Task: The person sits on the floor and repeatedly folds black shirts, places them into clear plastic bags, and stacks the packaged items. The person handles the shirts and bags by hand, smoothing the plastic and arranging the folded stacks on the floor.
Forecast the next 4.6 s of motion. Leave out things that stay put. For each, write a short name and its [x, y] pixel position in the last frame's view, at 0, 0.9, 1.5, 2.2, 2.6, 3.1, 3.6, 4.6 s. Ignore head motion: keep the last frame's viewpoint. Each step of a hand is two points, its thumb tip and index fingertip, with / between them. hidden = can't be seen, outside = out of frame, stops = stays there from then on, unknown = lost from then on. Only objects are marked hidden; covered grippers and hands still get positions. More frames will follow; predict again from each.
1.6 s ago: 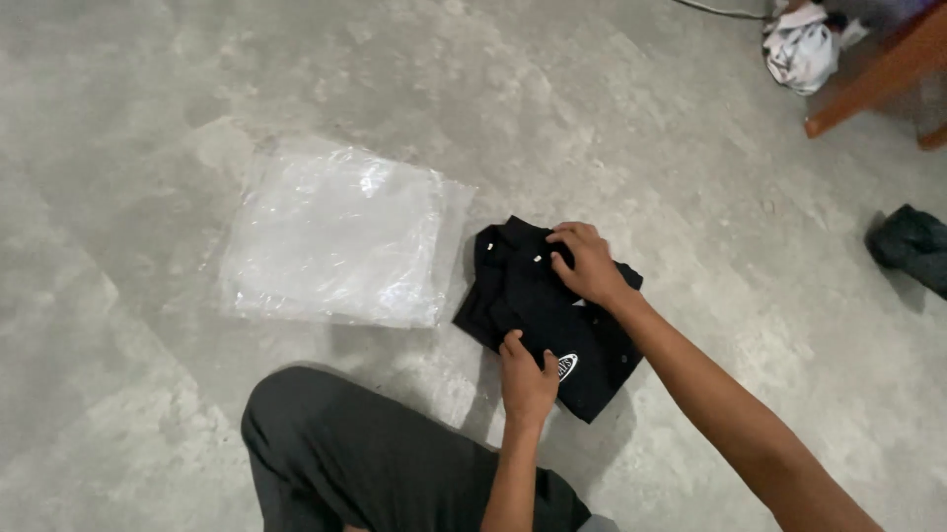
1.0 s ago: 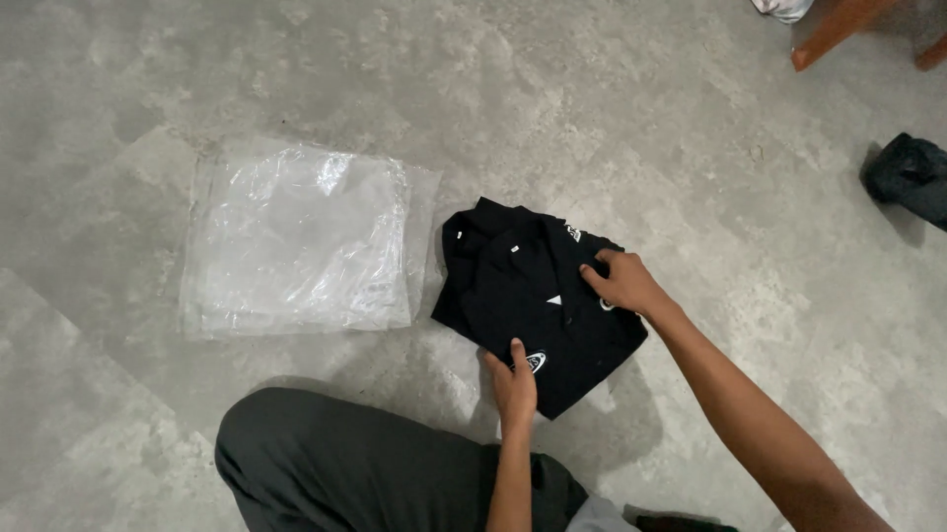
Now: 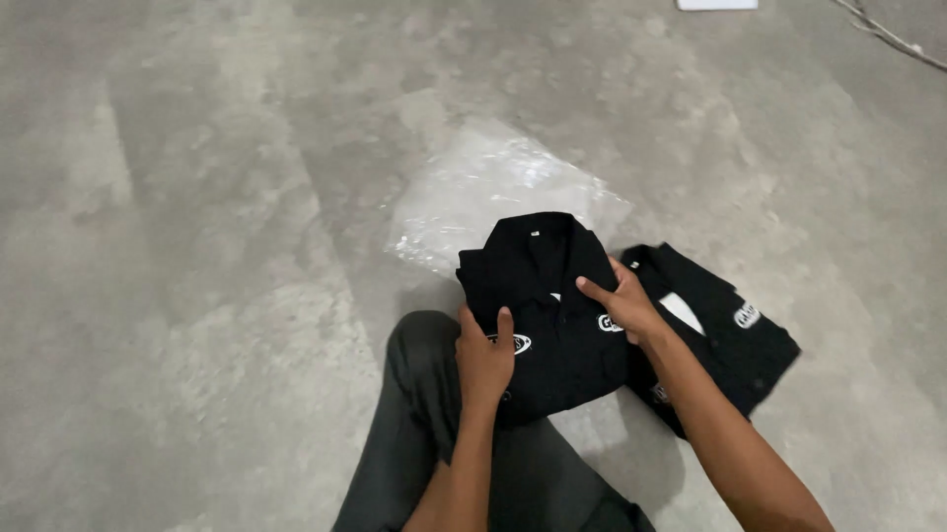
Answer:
folded black shirt: [545, 316] [181, 447] [196, 444] stops
clear plastic bag: [496, 189] [496, 189] [496, 189] [506, 215] [506, 215] [505, 212] [501, 216] [263, 326]
left hand: [508, 307]/[476, 301] [144, 493]/[91, 501] [205, 467]/[157, 454] [427, 269]/[421, 254] [420, 263]/[417, 254] [435, 253]/[438, 222] [436, 217]/[428, 198] [219, 389]/[228, 373]
right hand: [573, 281]/[579, 262] [196, 390]/[179, 348] [208, 437]/[182, 403] [428, 261]/[436, 237] [445, 233]/[443, 231] [481, 180]/[473, 185] [469, 204]/[464, 204] [322, 353]/[310, 333]

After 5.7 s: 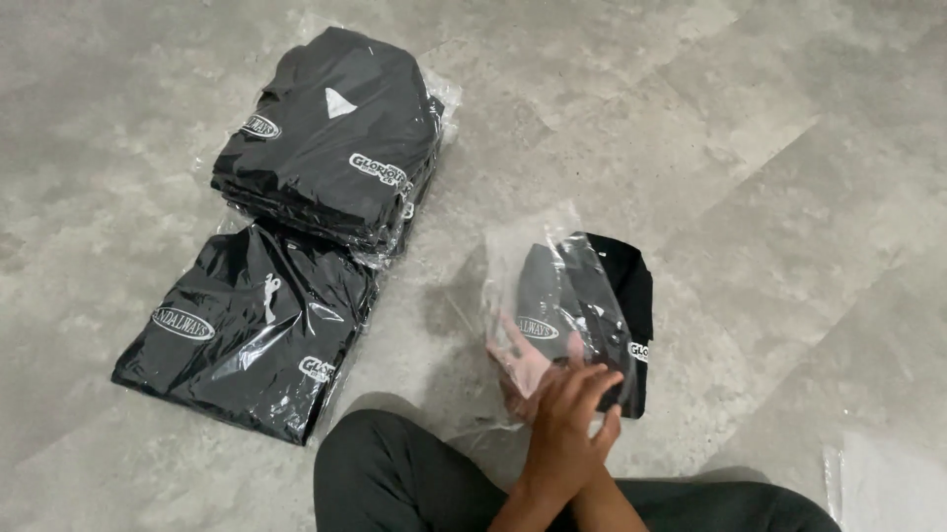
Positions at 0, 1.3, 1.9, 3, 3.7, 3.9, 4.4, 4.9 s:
folded black shirt: [586, 322] [586, 322] [586, 322] [645, 321] [702, 332] [706, 335] stops
clear plastic bag: [545, 307] [523, 339] [495, 330] [476, 330] stops
left hand: [614, 406]/[618, 374] [539, 367]/[528, 327] [560, 367]/[550, 362] [530, 349]/[521, 316] [520, 352]/[518, 327] [522, 350]/[520, 327] [611, 341]/[610, 324] [671, 314]/[664, 323]
right hand: [577, 328]/[503, 312] [595, 368]/[601, 352] [576, 357]/[582, 356] [667, 321]/[681, 320] [755, 376]/[761, 375] [792, 355]/[750, 371] [743, 350]/[757, 357] [783, 347]/[761, 357]

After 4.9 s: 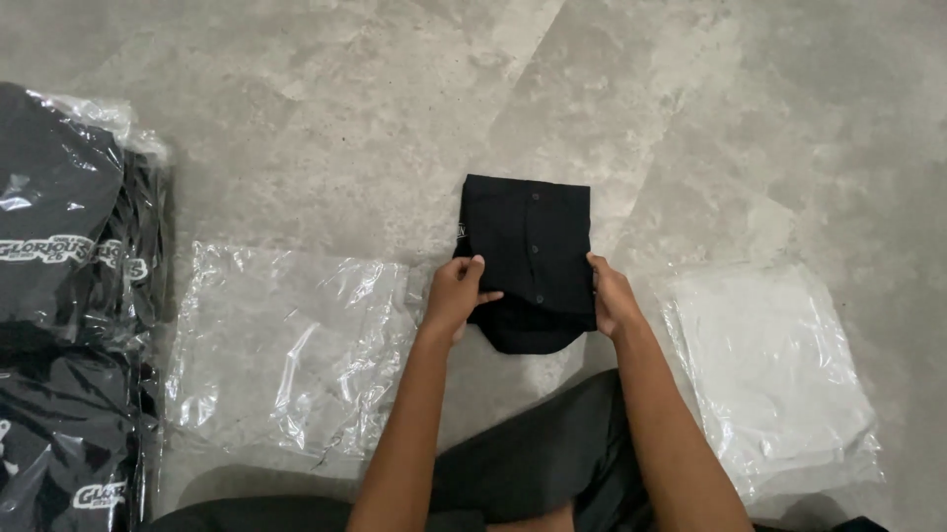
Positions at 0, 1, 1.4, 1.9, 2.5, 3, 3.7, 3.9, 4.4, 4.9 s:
folded black shirt: [525, 263] [524, 292] [522, 292] [504, 312] [505, 314] [506, 315] [472, 334] [458, 338] [441, 357] [418, 362]
clear plastic bag: [293, 352] [293, 352] [293, 352] [293, 352] [293, 352] [293, 352] [318, 284] [311, 281] [308, 283] [322, 290]
left hand: [477, 260]/[482, 268] [490, 325]/[472, 305] [514, 330]/[497, 299] [491, 362]/[479, 340] [474, 366]/[459, 349] [451, 376]/[454, 361] [383, 352]/[376, 337] [373, 341]/[371, 335] [372, 322]/[374, 315] [381, 335]/[384, 324]
right hand: [582, 249]/[581, 260] [549, 296]/[562, 276] [486, 301]/[547, 288] [495, 341]/[539, 308] [480, 343]/[524, 307] [484, 346]/[531, 309] [479, 372]/[511, 289] [477, 382]/[502, 296] [464, 402]/[476, 313] [426, 404]/[447, 315]

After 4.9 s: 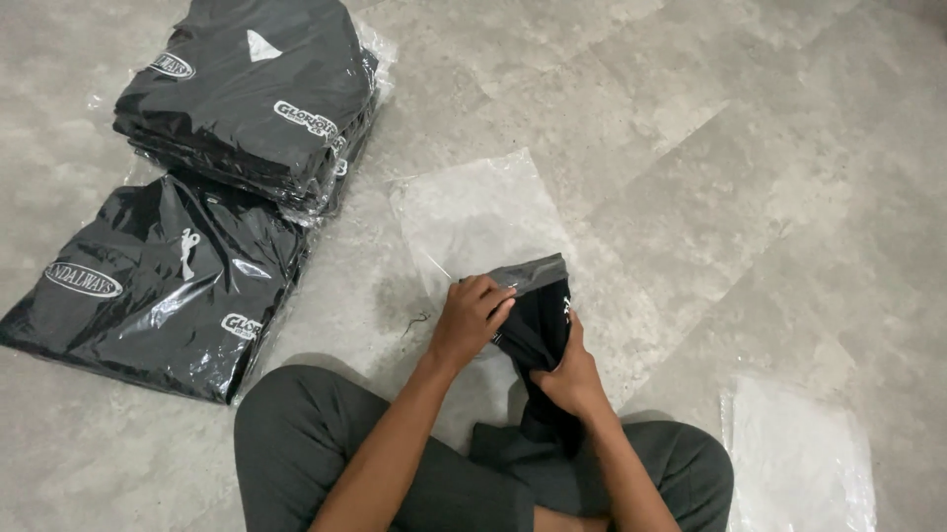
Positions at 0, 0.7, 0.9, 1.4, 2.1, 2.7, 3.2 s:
folded black shirt: [536, 334] [507, 284] [502, 276] [516, 283] [513, 275] [498, 238] [484, 211]
clear plastic bag: [485, 244] [468, 225] [462, 220] [478, 219] [498, 235] [481, 207] [489, 199]
left hand: [512, 300]/[514, 293] [516, 302]/[520, 293] [510, 292]/[516, 281] [519, 299]/[527, 293] [531, 312]/[535, 308] [531, 295]/[538, 287] [521, 291]/[537, 267]
right hand: [529, 370]/[568, 308] [514, 329]/[540, 275] [518, 321]/[538, 268] [526, 321]/[544, 295] [522, 310]/[544, 291] [520, 261]/[537, 253] [527, 192]/[524, 214]

